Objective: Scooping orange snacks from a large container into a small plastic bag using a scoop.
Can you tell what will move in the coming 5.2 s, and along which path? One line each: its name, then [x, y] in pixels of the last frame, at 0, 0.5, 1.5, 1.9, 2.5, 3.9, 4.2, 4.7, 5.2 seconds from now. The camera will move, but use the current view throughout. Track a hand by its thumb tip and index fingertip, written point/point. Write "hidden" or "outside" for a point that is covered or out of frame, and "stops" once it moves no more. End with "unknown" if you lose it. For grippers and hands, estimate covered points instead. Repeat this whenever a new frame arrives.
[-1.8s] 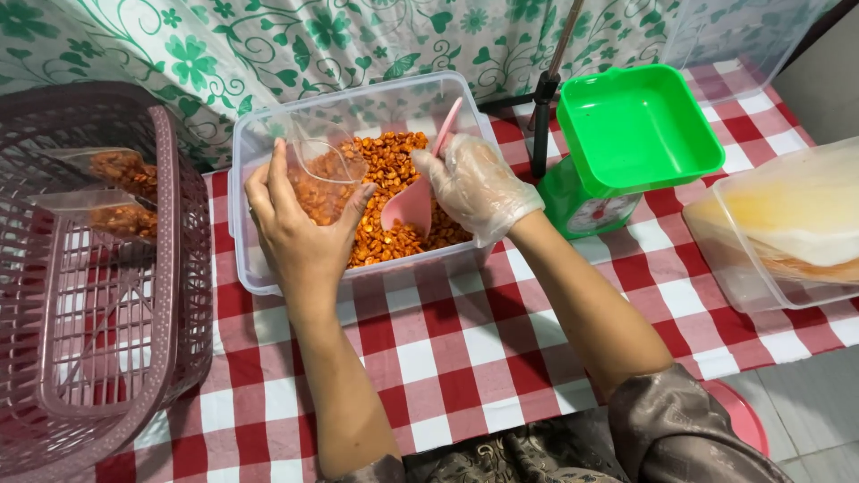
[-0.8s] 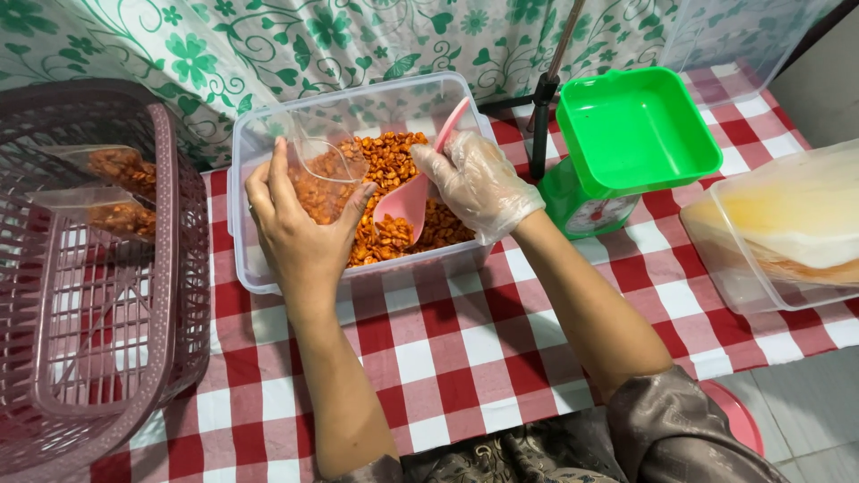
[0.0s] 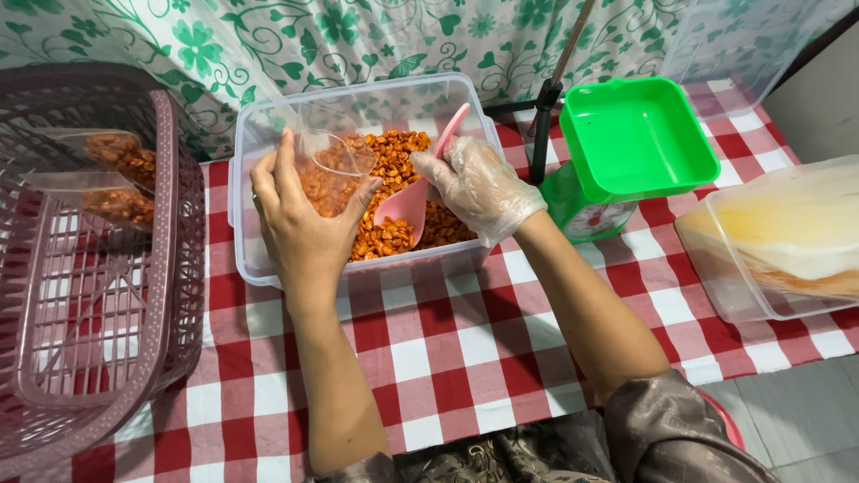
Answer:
pink plastic scoop: [417, 189] [415, 191] [413, 190] [412, 191] [411, 193] [447, 108] [431, 97] [361, 122] [410, 128]
left hand: [378, 180]/[290, 134] [379, 180]/[290, 133] [380, 181]/[290, 134] [379, 180]/[290, 135] [377, 181]/[286, 133] [380, 189]/[300, 132] [387, 193]/[308, 135] [364, 189]/[276, 136] [368, 182]/[272, 134]
right hand: [413, 159]/[426, 183] [411, 164]/[424, 185] [409, 158]/[420, 181] [413, 162]/[419, 183] [412, 160]/[432, 194] [484, 70]/[466, 98] [465, 52]/[447, 85] [364, 106]/[369, 116] [413, 101]/[408, 137]

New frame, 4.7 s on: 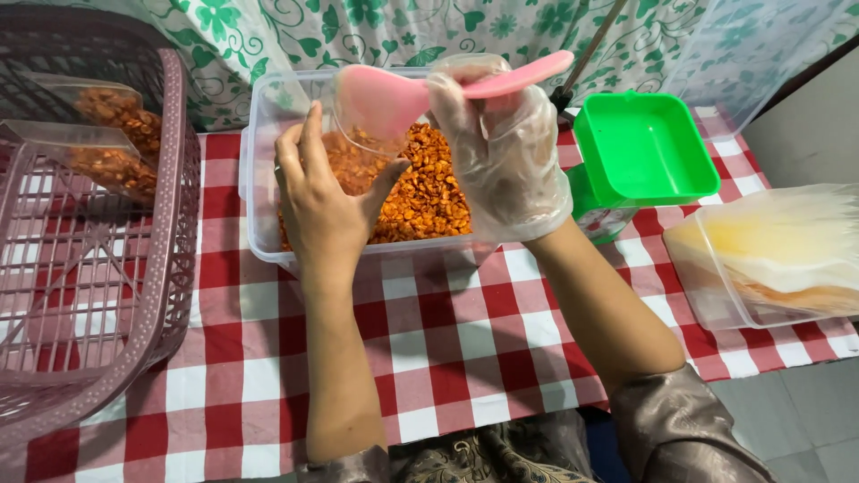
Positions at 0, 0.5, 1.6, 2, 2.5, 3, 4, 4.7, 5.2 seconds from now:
pink plastic scoop: [427, 93] [452, 111] [442, 163] [439, 170] [441, 177] [437, 177] [491, 94] [453, 68] [462, 73]
left hand: [405, 166]/[314, 104] [405, 161]/[313, 101] [404, 165]/[307, 99] [403, 166]/[307, 99] [406, 165]/[309, 99] [405, 165]/[310, 99] [417, 171]/[324, 97] [417, 177]/[329, 102] [392, 154]/[293, 100]
right hand: [439, 75]/[429, 90] [460, 84]/[447, 120] [446, 136]/[452, 163] [446, 134]/[455, 150] [447, 136]/[472, 171] [436, 136]/[463, 169] [527, 51]/[508, 86] [481, 26]/[469, 52] [476, 52]/[468, 67]

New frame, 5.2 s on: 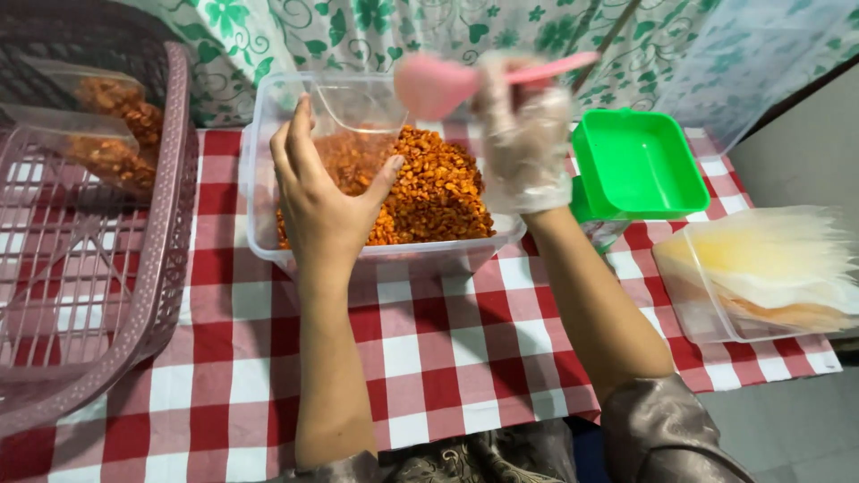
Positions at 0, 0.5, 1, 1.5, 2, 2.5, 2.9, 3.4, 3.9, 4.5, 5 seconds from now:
pink plastic scoop: [472, 81] [436, 155] [439, 164] [443, 177] [445, 174] [442, 181] [441, 187] [473, 137] [504, 75] [461, 88] [475, 79]
small clear snack bag: [354, 137] [362, 139] [365, 139] [369, 139] [371, 141] [371, 141] [372, 140] [371, 142] [376, 140] [378, 146] [370, 139]
left hand: [398, 157]/[304, 99] [404, 161]/[316, 98] [403, 163]/[321, 100] [406, 161]/[323, 101] [408, 163]/[324, 100] [408, 164]/[324, 101] [408, 164]/[326, 101] [413, 166]/[327, 100] [410, 171]/[335, 101] [420, 173]/[338, 101] [409, 165]/[323, 102]
right hand: [488, 61]/[477, 75] [435, 144]/[440, 153] [442, 154]/[442, 151] [444, 151]/[453, 172] [446, 141]/[475, 174] [445, 144]/[459, 172] [442, 150]/[449, 177] [496, 98]/[479, 139] [551, 38]/[515, 74] [476, 67]/[466, 71] [488, 90]/[485, 75]

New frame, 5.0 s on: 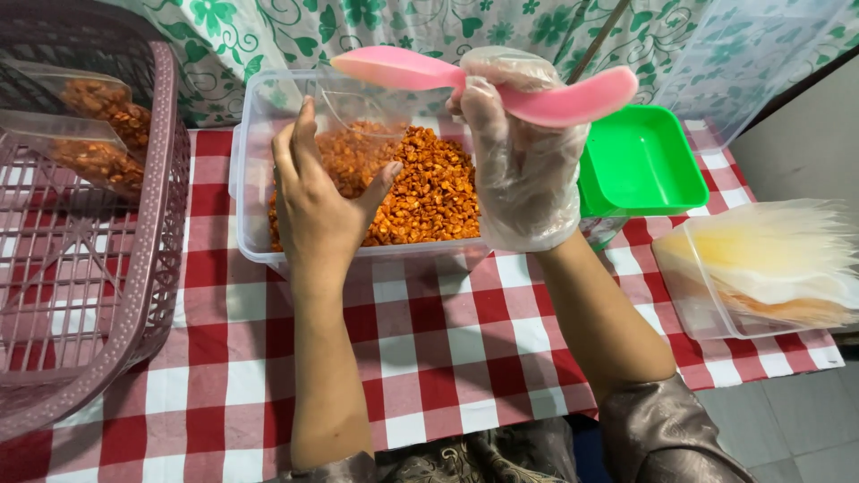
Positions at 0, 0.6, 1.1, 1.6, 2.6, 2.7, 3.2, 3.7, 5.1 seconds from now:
pink plastic scoop: [459, 78] [444, 126] [426, 166] [431, 165] [444, 169] [442, 171] stops
left hand: [397, 165]/[309, 102] [389, 155]/[289, 99] [389, 158]/[297, 99] [391, 159]/[300, 101] [394, 161]/[303, 100] stops
right hand: [473, 89]/[470, 73] [451, 103]/[438, 116] [426, 157]/[429, 156] [435, 155]/[435, 156] [449, 142]/[454, 145] [449, 141]/[456, 153] [438, 151]/[443, 158] [434, 159]/[437, 159] [446, 149]/[449, 155]

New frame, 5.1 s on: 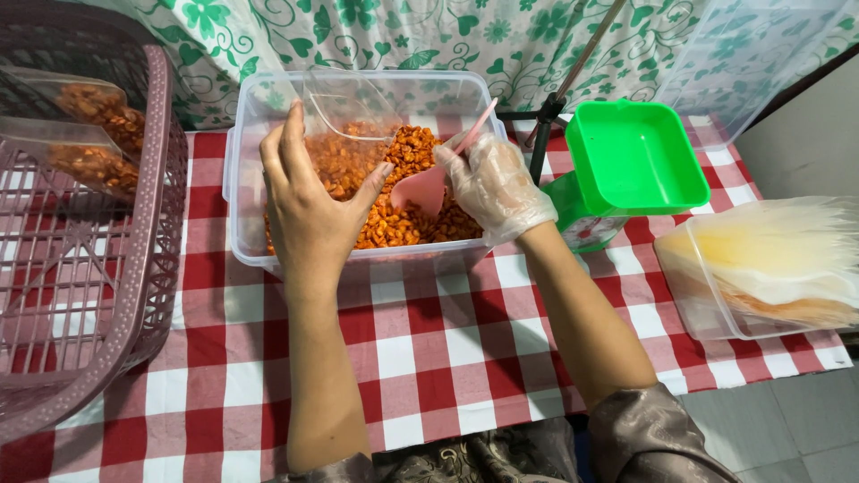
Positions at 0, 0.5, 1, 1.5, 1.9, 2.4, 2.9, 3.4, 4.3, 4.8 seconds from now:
right hand: [440, 149]/[444, 156] [429, 156]/[438, 167] [430, 158]/[439, 167] [427, 166]/[429, 168] [430, 162]/[431, 158] [430, 161]/[428, 164] [428, 164]/[428, 160] [425, 170]/[425, 169] [429, 163]/[428, 162] [428, 164]/[429, 161]

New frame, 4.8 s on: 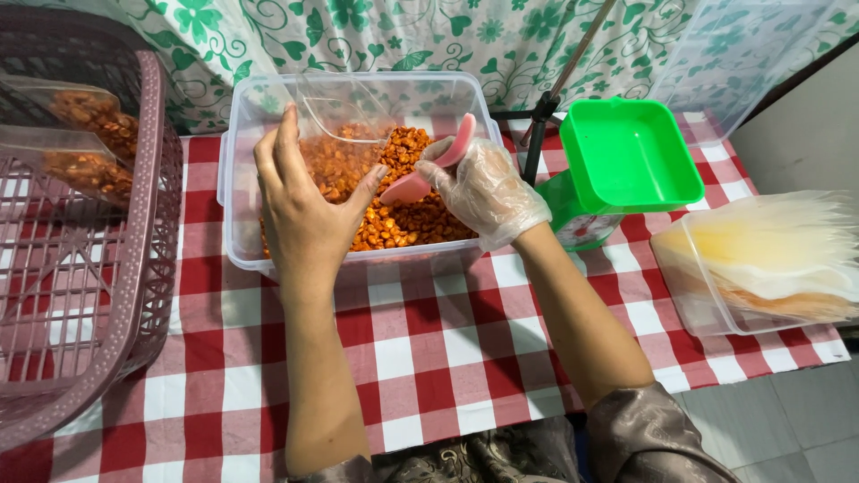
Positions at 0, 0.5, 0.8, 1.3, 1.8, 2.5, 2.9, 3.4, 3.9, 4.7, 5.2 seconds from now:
right hand: [422, 165]/[423, 163] [429, 162]/[449, 162] [432, 155]/[439, 154] [428, 158]/[438, 153] [427, 158]/[432, 161] [423, 159]/[458, 190] [422, 159]/[438, 183] [430, 150]/[435, 157] [425, 158]/[433, 164] [419, 160]/[427, 173] [420, 160]/[428, 176]

